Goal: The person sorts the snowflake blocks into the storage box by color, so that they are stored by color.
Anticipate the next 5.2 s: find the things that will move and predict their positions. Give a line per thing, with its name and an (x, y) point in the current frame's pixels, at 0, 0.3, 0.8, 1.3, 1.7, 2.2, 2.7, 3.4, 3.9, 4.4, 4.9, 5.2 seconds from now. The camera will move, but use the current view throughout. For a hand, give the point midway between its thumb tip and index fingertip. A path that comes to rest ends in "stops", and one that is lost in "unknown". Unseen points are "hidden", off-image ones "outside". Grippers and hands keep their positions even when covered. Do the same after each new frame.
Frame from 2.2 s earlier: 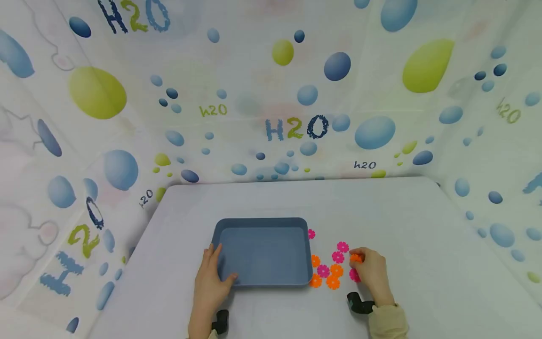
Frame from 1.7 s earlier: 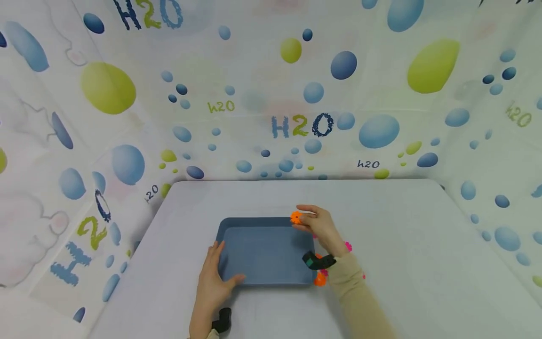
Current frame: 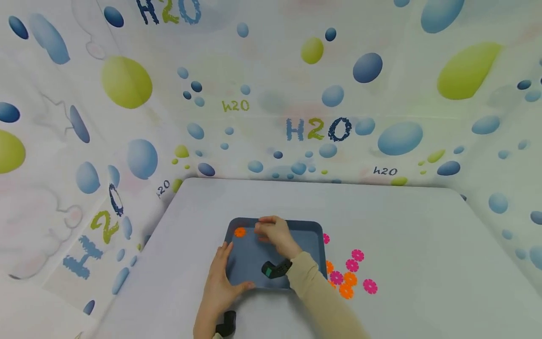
orange snowflake block: (329, 266) (329, 266) (329, 266) (333, 262) (338, 250) (287, 221) (252, 233) stops
right hand: (252, 223) (301, 212) (325, 254) (322, 260) (330, 248) (283, 220) (247, 233) (249, 232) (288, 218) (345, 265) stops

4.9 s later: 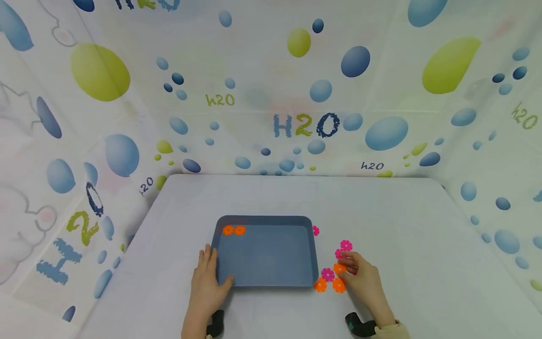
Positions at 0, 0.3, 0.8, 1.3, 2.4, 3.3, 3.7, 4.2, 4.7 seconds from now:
orange snowflake block: (340, 269) (340, 269) (340, 268) (331, 233) (255, 228) stops
right hand: (333, 264) (332, 263) (334, 270) (324, 232) (247, 230) (297, 205) (321, 240) (313, 274) (320, 284)

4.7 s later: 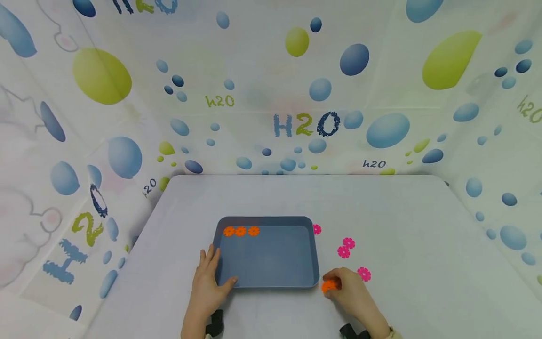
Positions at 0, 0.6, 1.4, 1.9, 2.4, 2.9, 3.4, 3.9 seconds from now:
orange snowflake block: (329, 286) (329, 242) (267, 227) (266, 230) (262, 231) stops
right hand: (319, 288) (323, 241) (263, 230) (260, 233) (259, 230) (295, 213) (335, 250) (337, 279)

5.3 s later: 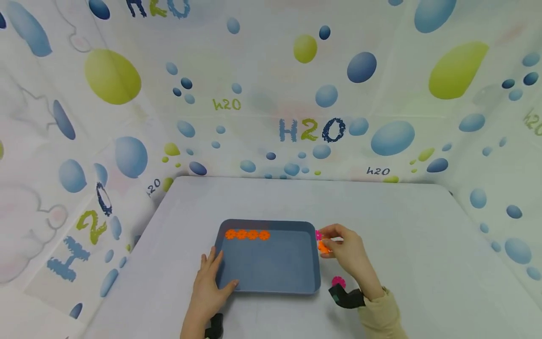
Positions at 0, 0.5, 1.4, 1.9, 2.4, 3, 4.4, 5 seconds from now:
orange snowflake block: (324, 246) (271, 234) (276, 235) stops
pink snowflake block: (318, 234) (318, 234) (318, 234) (318, 234) (318, 234) (318, 234) (311, 207) (232, 250)
right hand: (314, 238) (265, 229) (271, 232) (268, 231) (304, 197) (316, 223) (305, 206) (226, 251)

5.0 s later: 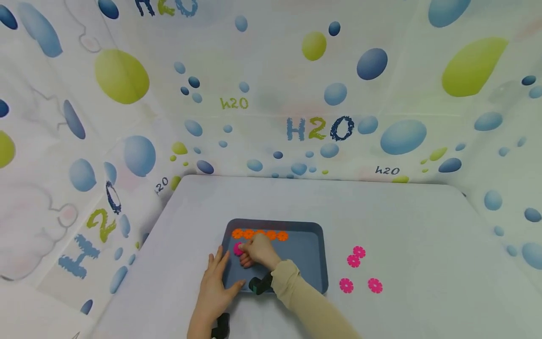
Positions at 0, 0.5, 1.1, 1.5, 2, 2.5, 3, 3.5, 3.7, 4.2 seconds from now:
pink snowflake block: (359, 251) (359, 251) (359, 251) (359, 251) (359, 251) (366, 253) (368, 253) (353, 250) (337, 230) (269, 237)
right hand: (233, 250) (229, 249) (247, 229) (323, 209) (348, 236) (356, 252) (360, 251) (345, 244) (330, 227) (262, 234)

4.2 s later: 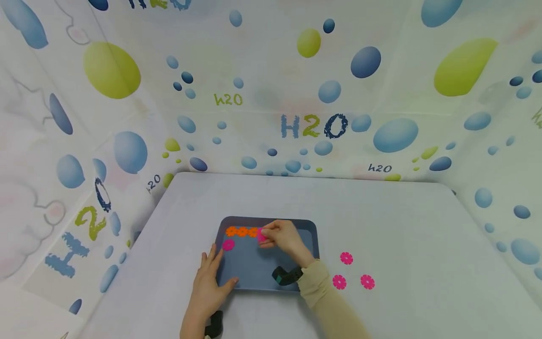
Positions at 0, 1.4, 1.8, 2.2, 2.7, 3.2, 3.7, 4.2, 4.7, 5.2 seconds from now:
pink snowflake block: (263, 234) (241, 245) stops
pink snowflake block: (346, 258) (346, 258) (346, 258) (346, 258) (347, 259) (350, 263) (321, 233) (258, 235) (255, 245) (253, 246)
right hand: (256, 232) (254, 230) (301, 209) (339, 228) (341, 251) (343, 262) (313, 233) (252, 237) (250, 248) (251, 243)

